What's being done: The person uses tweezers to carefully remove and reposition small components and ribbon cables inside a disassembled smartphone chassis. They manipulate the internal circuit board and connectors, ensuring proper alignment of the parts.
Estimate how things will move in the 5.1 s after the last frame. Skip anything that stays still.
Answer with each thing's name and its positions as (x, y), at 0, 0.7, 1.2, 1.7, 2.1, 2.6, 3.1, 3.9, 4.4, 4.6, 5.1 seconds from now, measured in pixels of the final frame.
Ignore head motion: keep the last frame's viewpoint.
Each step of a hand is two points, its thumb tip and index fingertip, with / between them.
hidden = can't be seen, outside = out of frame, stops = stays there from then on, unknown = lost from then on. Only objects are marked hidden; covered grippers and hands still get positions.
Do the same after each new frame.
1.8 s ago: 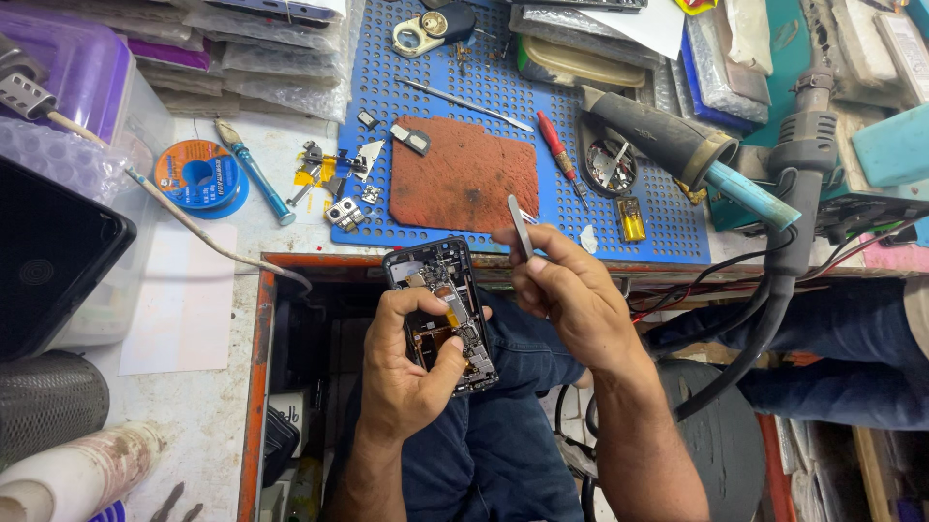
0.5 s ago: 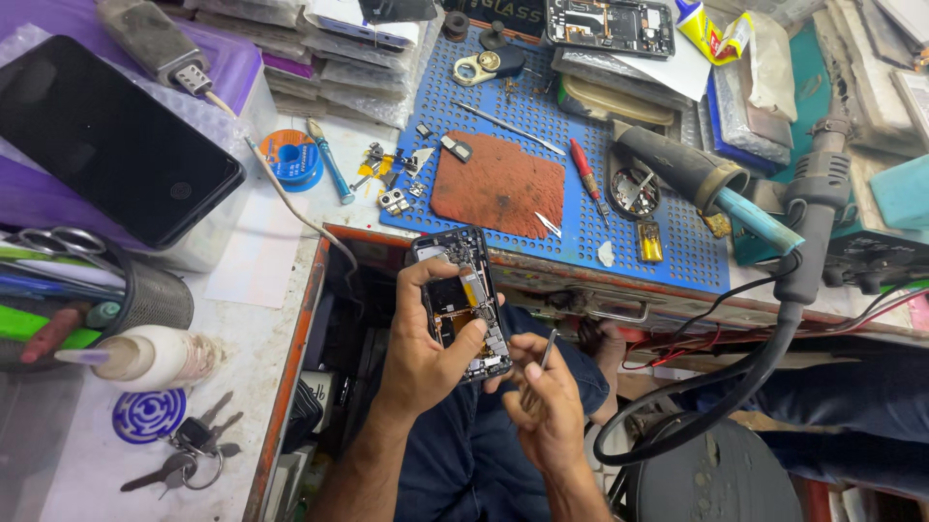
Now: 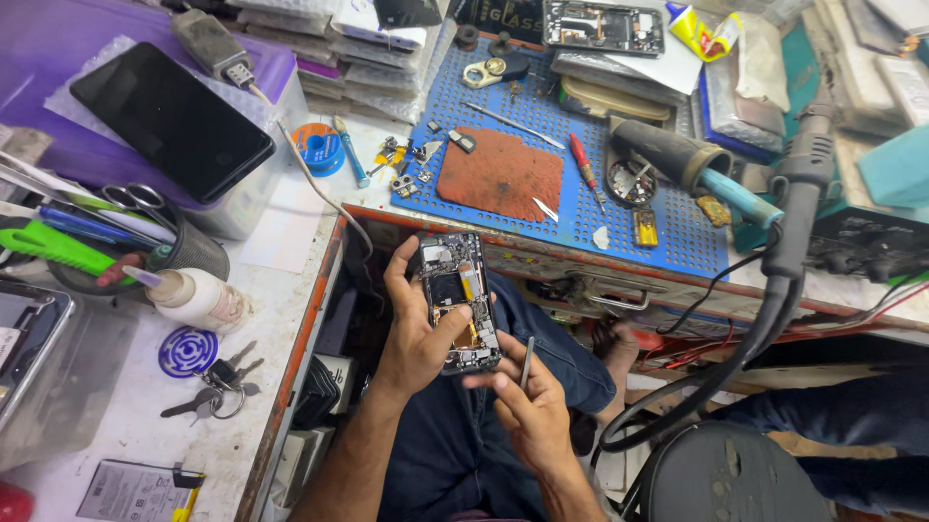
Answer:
opened smartphone chassis with yellow ribbon cable: (459, 303) (472, 265) (479, 258) (461, 252) (466, 253) (468, 251) stops
metal tweezers: (527, 364) (515, 349) (509, 342) (519, 365) (550, 342) (571, 269) (543, 235) (532, 235) stops
left hand: (462, 310)/(414, 239) (481, 323)/(432, 268) (468, 325)/(445, 275) (475, 310)/(448, 273) (476, 310)/(449, 272) (473, 305)/(457, 265) (480, 286)/(464, 266) stops
right hand: (501, 378)/(498, 338) (478, 335)/(490, 311) (470, 332)/(488, 306) (484, 379)/(498, 345) (544, 361)/(531, 323) (588, 271)/(583, 255) (533, 244)/(555, 209) (526, 245)/(538, 216) (526, 245)/(535, 216) (526, 244)/(538, 216) (532, 241)/(543, 213)

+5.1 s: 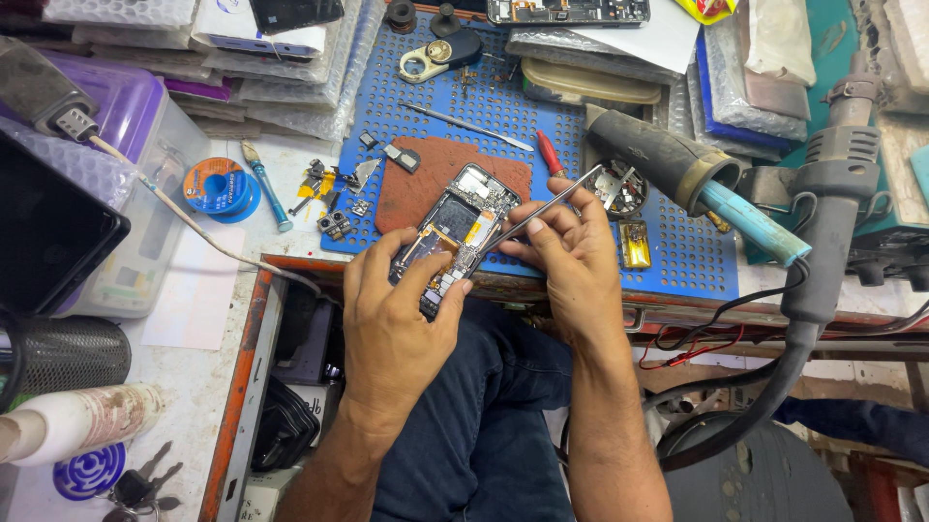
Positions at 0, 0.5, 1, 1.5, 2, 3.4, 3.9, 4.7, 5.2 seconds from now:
opened smartphone chassis with yellow ribbon cable: (456, 241) (454, 241) (454, 238) (447, 240) (451, 239) (475, 298) (469, 253) stops
metal tweezers: (541, 209) (582, 212) (536, 191) (525, 193) (523, 194) (558, 353) (548, 305) (583, 208) (565, 196)
left hand: (463, 288)/(445, 256) (461, 289)/(438, 253) (463, 294)/(434, 252) (464, 297)/(432, 269) (468, 299)/(427, 253) (436, 290)/(420, 247) (429, 223)/(427, 195) (441, 216)/(435, 197) (438, 215)/(432, 196)
right hand: (535, 220)/(553, 181) (564, 233)/(574, 190) (509, 211)/(519, 179) (489, 217)/(510, 195) (495, 214)/(521, 196) (518, 362)/(509, 332) (507, 307)/(495, 286) (582, 215)/(588, 189) (536, 204)/(561, 181)

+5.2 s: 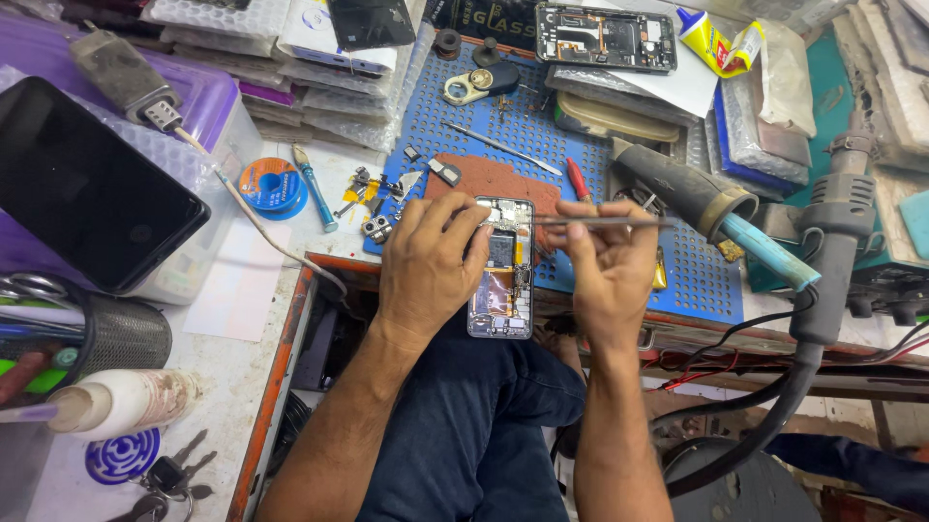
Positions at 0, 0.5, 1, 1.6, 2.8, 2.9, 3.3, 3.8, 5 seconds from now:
metal tweezers: (604, 220) (570, 282) (569, 277) (570, 277) (579, 277) (588, 277) (629, 272) (471, 200) (535, 201)
small phone camera module: (377, 229) (377, 229) (377, 229) (377, 229) (377, 229) (377, 229) (377, 229) (377, 229) (496, 201)
left hand: (487, 229)/(483, 211) (490, 229)/(487, 211) (491, 233)/(489, 213) (493, 230)/(491, 210) (490, 241)/(492, 200) (489, 252)/(486, 197) (420, 313)/(404, 284) (420, 350)/(411, 332) (423, 272)/(412, 247)
right hand: (577, 226)/(601, 207) (549, 279)/(572, 269) (549, 273)/(568, 265) (551, 275)/(568, 266) (560, 278)/(583, 266) (573, 278)/(596, 268) (629, 275)/(648, 258) (453, 225)/(442, 203) (522, 220)/(527, 204)

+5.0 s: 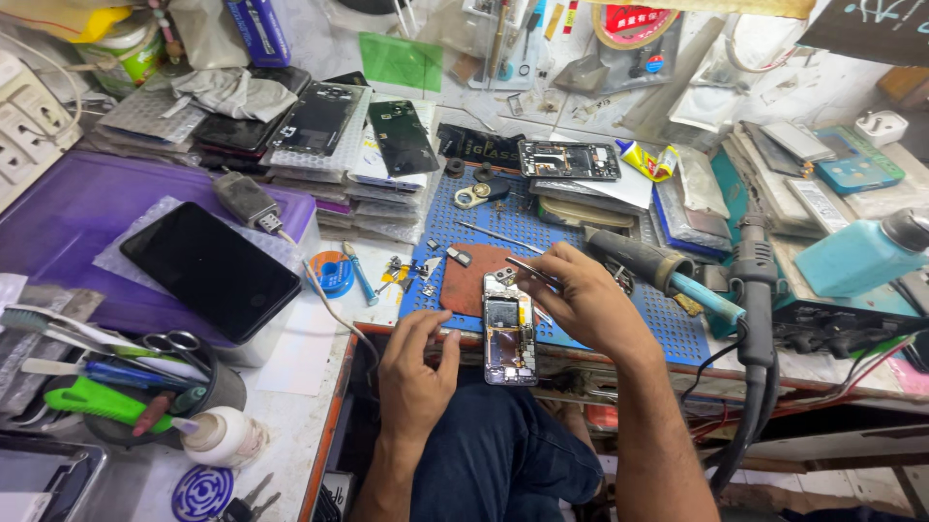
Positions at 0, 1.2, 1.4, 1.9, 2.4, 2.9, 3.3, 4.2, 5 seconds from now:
metal tweezers: (534, 273) (524, 308) (524, 306) (522, 303) (522, 302) (520, 294) (522, 294) (524, 291) (559, 287)
small phone camera module: (505, 276) (502, 302) (502, 299) (501, 299) (501, 298) (501, 290) (500, 287) (503, 281) (508, 276)
left hand: (454, 334)/(444, 314) (491, 286)/(493, 281) (495, 287)/(491, 284) (495, 285)/(491, 281) (495, 284)/(491, 280) (494, 284)/(491, 279) (493, 284)/(491, 274) (491, 285)/(494, 279) (497, 289)/(502, 282)
right hand: (526, 287)/(528, 276) (517, 318)/(516, 307) (514, 315)/(517, 305) (513, 309)/(521, 301) (513, 312)/(518, 306) (511, 300)/(517, 295) (511, 298)/(517, 291) (515, 294)/(521, 284) (548, 292)/(548, 280)

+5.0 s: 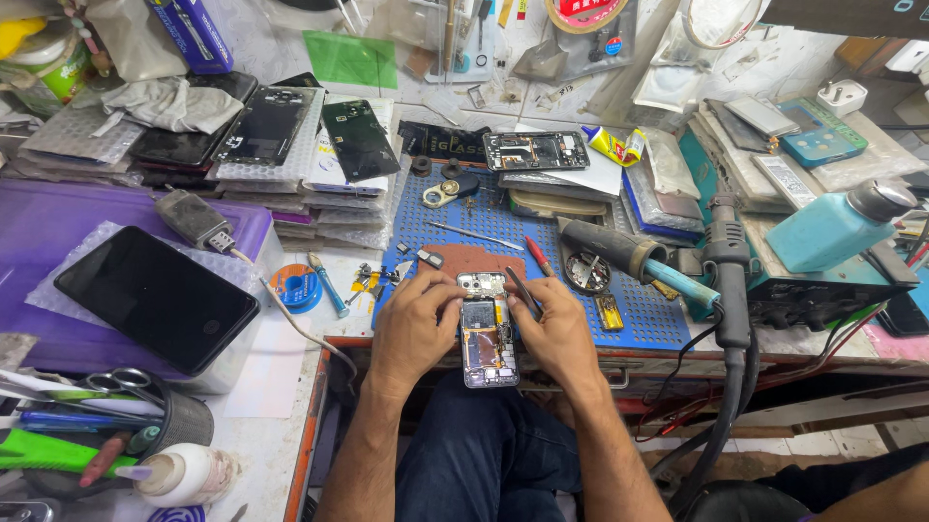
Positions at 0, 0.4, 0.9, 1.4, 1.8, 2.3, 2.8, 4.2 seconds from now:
opened smartphone chassis with yellow ribbon cable: (488, 329) (489, 331) (489, 331) (489, 329) (490, 328) (488, 338) (441, 425) (440, 512)
metal tweezers: (523, 291) (527, 293) (537, 287) (542, 288) (587, 340) (553, 379) (523, 426) (542, 358)
small phone camera module: (469, 284) (470, 284) (471, 285) (470, 283) (472, 284) (465, 293) (398, 384) (392, 456)
left hand: (457, 300)/(461, 293) (455, 302)/(457, 291) (463, 303)/(459, 290) (460, 295)/(461, 290) (454, 297)/(452, 277) (451, 353)/(433, 329) (385, 413)/(429, 362) (446, 492)/(450, 451)
right hand: (511, 298)/(511, 285) (513, 299)/(513, 283) (522, 301)/(521, 285) (520, 303)/(521, 284) (556, 343)/(562, 332) (522, 385)/(515, 365) (514, 446)/(496, 418) (512, 479)/(506, 453)

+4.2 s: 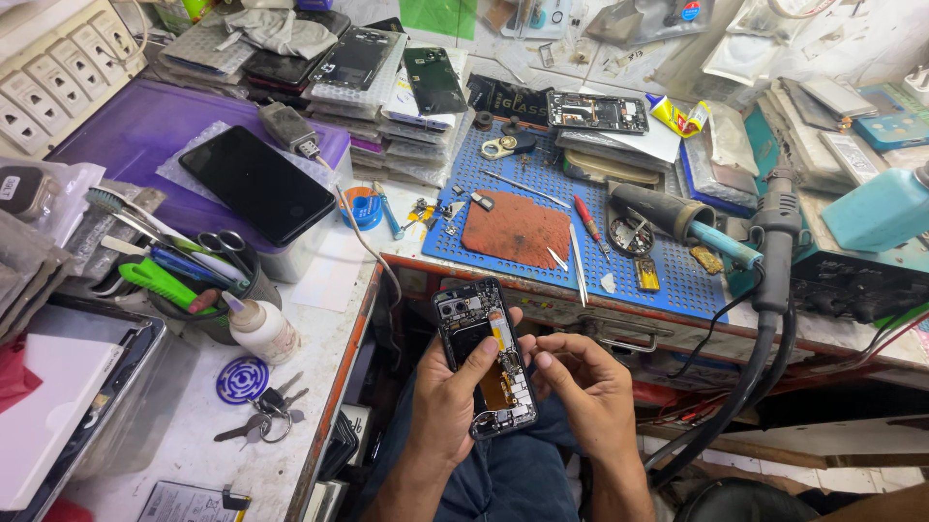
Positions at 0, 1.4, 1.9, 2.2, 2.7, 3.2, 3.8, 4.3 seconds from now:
opened smartphone chassis with yellow ribbon cable: (483, 358) (494, 358) (497, 350) (500, 350) (502, 352) (505, 351) (507, 356) (511, 361)
small phone camera module: (451, 309) (457, 310) (463, 304) (466, 302) (469, 306) (472, 305) (476, 308) (482, 315)
left hand: (490, 341)/(497, 317) (501, 337)/(508, 311) (507, 331)/(511, 303) (508, 328)/(514, 303) (514, 334)/(520, 307) (518, 338)/(520, 306) (520, 341)/(526, 313) (519, 340)/(528, 317)
right hand: (542, 360)/(540, 342) (556, 393)/(548, 367) (553, 403)/(552, 362) (550, 399)/(552, 364) (555, 400)/(552, 366) (547, 400)/(552, 366) (550, 394)/(550, 371) (551, 393)/(549, 374)

